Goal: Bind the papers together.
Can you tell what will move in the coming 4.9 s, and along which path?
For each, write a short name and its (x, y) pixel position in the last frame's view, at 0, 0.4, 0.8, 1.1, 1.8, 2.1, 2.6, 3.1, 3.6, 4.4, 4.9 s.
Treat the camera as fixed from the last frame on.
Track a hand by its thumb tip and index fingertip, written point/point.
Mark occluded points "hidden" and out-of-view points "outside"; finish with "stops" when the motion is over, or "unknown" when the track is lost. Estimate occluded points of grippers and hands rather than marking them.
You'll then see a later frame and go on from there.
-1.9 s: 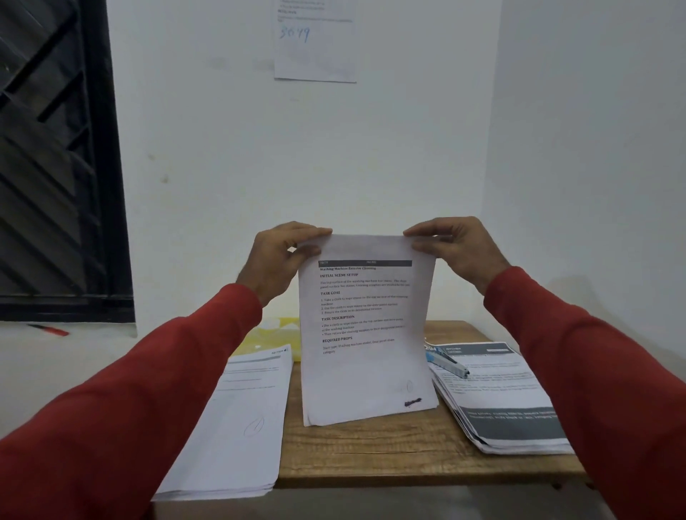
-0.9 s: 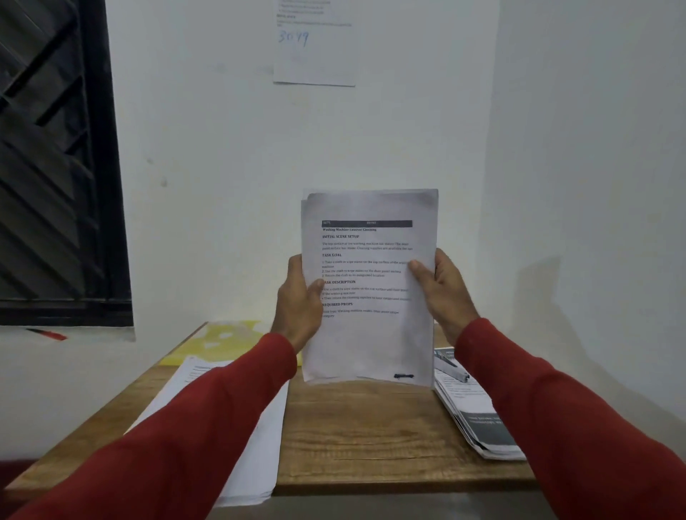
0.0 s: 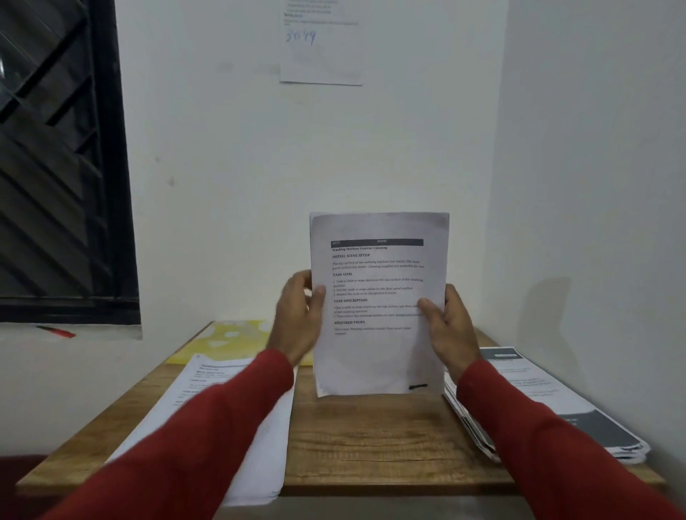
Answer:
white printed paper set with thin header: (379, 305) (373, 311) (365, 334) (373, 358) (369, 389) (372, 378) (372, 279) (376, 308) stops
left hand: (318, 281)/(318, 270) (312, 232)/(310, 231) (318, 250)/(314, 248) (316, 292)/(314, 291) (315, 327)/(313, 320) (340, 339)/(342, 334) (336, 253)/(329, 239) (334, 257)/(318, 227) (323, 253)/(328, 235) (321, 249)/(324, 227) (312, 248)/(328, 230)
right hand: (423, 299)/(421, 289) (417, 307)/(414, 294) (428, 277)/(427, 270) (414, 298)/(410, 278) (405, 329)/(398, 315) (410, 317)/(412, 305) (421, 264)/(421, 253) (426, 262)/(433, 241) (431, 249)/(419, 232) (434, 243)/(420, 228) (433, 244)/(420, 232)

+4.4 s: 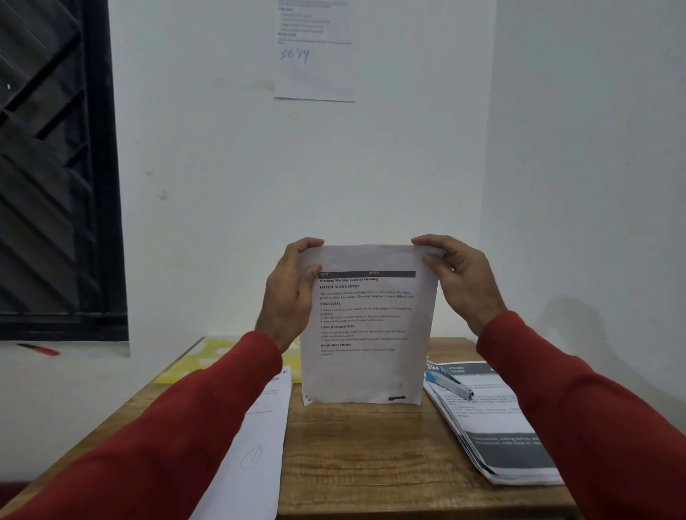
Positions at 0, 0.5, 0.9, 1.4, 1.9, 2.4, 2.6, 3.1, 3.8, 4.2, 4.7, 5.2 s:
white printed paper set with thin header: (366, 325) (367, 325) (367, 326) (387, 369) (386, 435) stops
small blue and silver stapler: (448, 382) (448, 382) (448, 382) (446, 379) (444, 376) (442, 372) (430, 341) (360, 330) (378, 332) (369, 337) (354, 338) (354, 332)
left hand: (315, 265)/(318, 243) (306, 264)/(322, 246) (306, 254)/(308, 244) (317, 275)/(318, 272) (320, 370)/(321, 365) (316, 365)/(317, 361) (316, 365)/(317, 361) (317, 364)/(318, 361) (318, 363)/(319, 359) (320, 360)/(320, 356) stops
right hand: (428, 259)/(413, 244) (427, 260)/(414, 247) (430, 256)/(420, 243) (428, 282)/(421, 266) (422, 362)/(414, 349) (437, 376)/(437, 361) (422, 353)/(418, 330) (356, 341)/(361, 325) (378, 311)/(367, 334) (370, 318)/(358, 335) (356, 348)/(361, 333) (358, 337)/(359, 327)

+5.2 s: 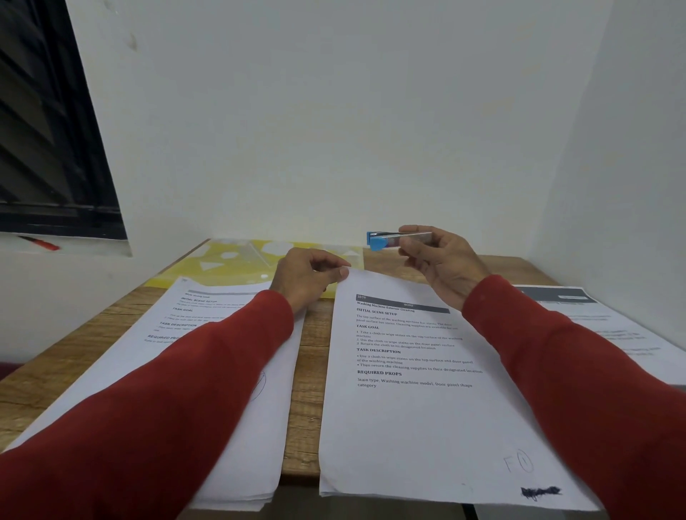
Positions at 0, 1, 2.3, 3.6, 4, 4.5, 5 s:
white printed paper set with thin header: (418, 362) (417, 363) (420, 368) (189, 370) (191, 376) (187, 389) (192, 382)
small blue and silver stapler: (394, 239) (382, 256) (433, 248) (425, 284) stops
left hand: (345, 271)/(346, 267) (355, 263)/(359, 255) (354, 281)/(354, 269) (156, 317)/(148, 305) (147, 337)/(142, 318) (197, 322)/(192, 288) (494, 326)/(469, 346)
right hand: (400, 246)/(398, 234) (382, 264)/(385, 242) (428, 248)/(448, 240) (285, 305)/(307, 269) (276, 325)/(292, 295) (381, 265)/(383, 256) (585, 340)/(613, 321)

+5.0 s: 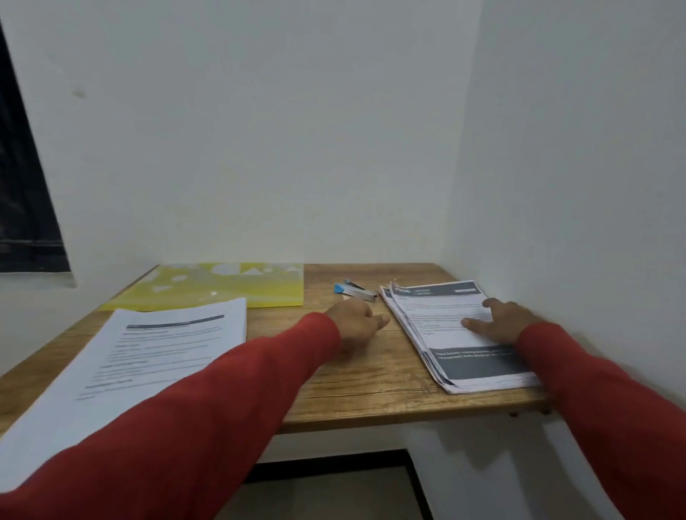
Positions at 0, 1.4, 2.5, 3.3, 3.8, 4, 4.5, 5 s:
paper set with dark gray bands: (456, 327) (329, 244) (342, 242) (330, 348) stops
small blue and silver stapler: (355, 291) (355, 291) (355, 291) (355, 291) (355, 291) (348, 286) (371, 274) (314, 261)
left hand: (391, 311)/(378, 330) (282, 211)/(275, 200) (279, 132)/(283, 113) (281, 292)/(283, 289) stops
right hand: (461, 318)/(482, 303) (388, 210)/(401, 192) (404, 149)/(404, 129) (353, 300)/(351, 289) (364, 277)/(366, 270) (358, 296)/(364, 290) (374, 261)/(378, 262) (322, 247)/(319, 253)

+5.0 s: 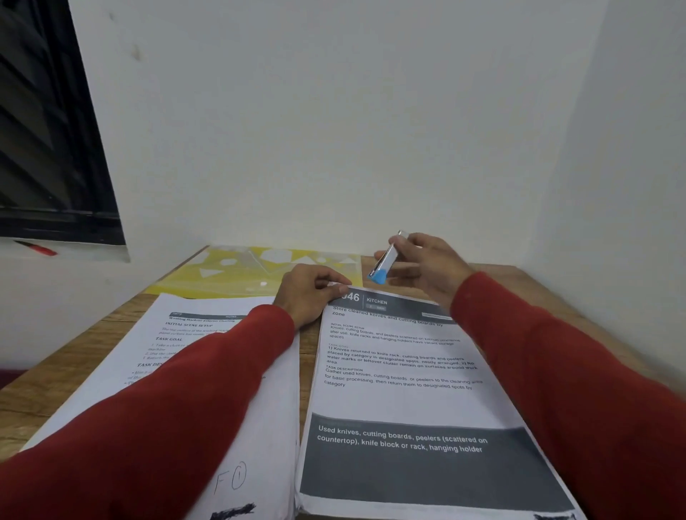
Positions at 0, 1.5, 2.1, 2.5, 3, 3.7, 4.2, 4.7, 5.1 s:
paper set with dark gray bands: (402, 375) (400, 378) (398, 384) (398, 384) (398, 380) (401, 363) (399, 269) (201, 367) (186, 390)
small blue and silver stapler: (387, 258) (378, 273) (379, 276) (456, 273) (460, 288) (471, 300) (481, 311) stops
left hand: (346, 290)/(348, 284) (348, 286)/(350, 280) (350, 288)/(353, 281) (349, 287)/(351, 281) (348, 283)/(350, 279) (352, 247)/(356, 240) (334, 188)/(338, 192) (184, 308)/(162, 300) (175, 333)/(149, 319)
right hand: (395, 240)/(391, 247) (365, 285)/(374, 269) (365, 286)/(374, 275) (435, 275)/(463, 258) (447, 294)/(466, 287) (459, 270)/(458, 262) (470, 210)/(466, 201) (276, 355)/(300, 309) (254, 370)/(271, 339)

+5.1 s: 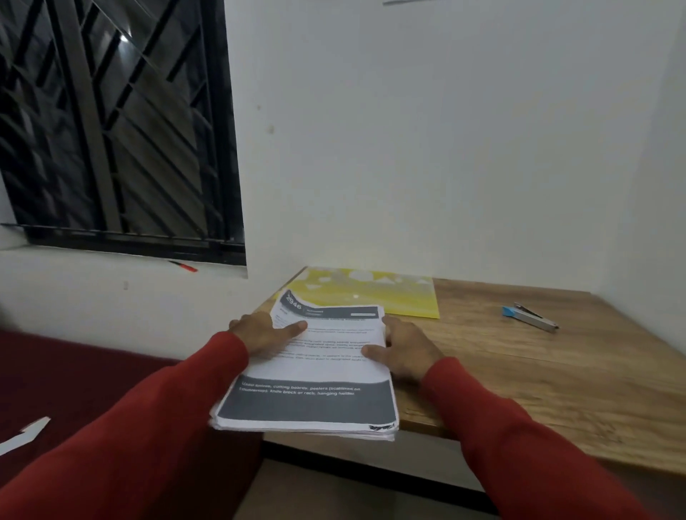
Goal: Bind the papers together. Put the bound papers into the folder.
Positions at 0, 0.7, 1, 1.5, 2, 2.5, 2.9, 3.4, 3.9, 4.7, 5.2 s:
paper set with dark gray bands: (319, 359) (417, 235) (454, 273) (476, 322) (532, 346) stops
yellow patterned plastic folder: (364, 292) (364, 292) (364, 292) (364, 292) (364, 292) (374, 295) (391, 305) (396, 329) (382, 336) (387, 338) (407, 331)
left hand: (309, 323)/(282, 315) (370, 220)/(360, 206) (399, 256)/(393, 244) (427, 318)/(411, 305) (420, 317)/(409, 296) (407, 316)/(382, 314) (412, 326)/(385, 308) (380, 338)/(361, 321) (361, 350)/(337, 343) (352, 338)/(345, 327) (389, 304)/(373, 310)
right hand: (361, 352)/(369, 335) (460, 237)/(468, 221) (494, 254)/(503, 236) (507, 321)/(507, 298) (571, 332)/(574, 298) (468, 319)/(466, 307) (465, 329)/(464, 324) (472, 323)/(470, 317) (470, 326)/(468, 321) stops

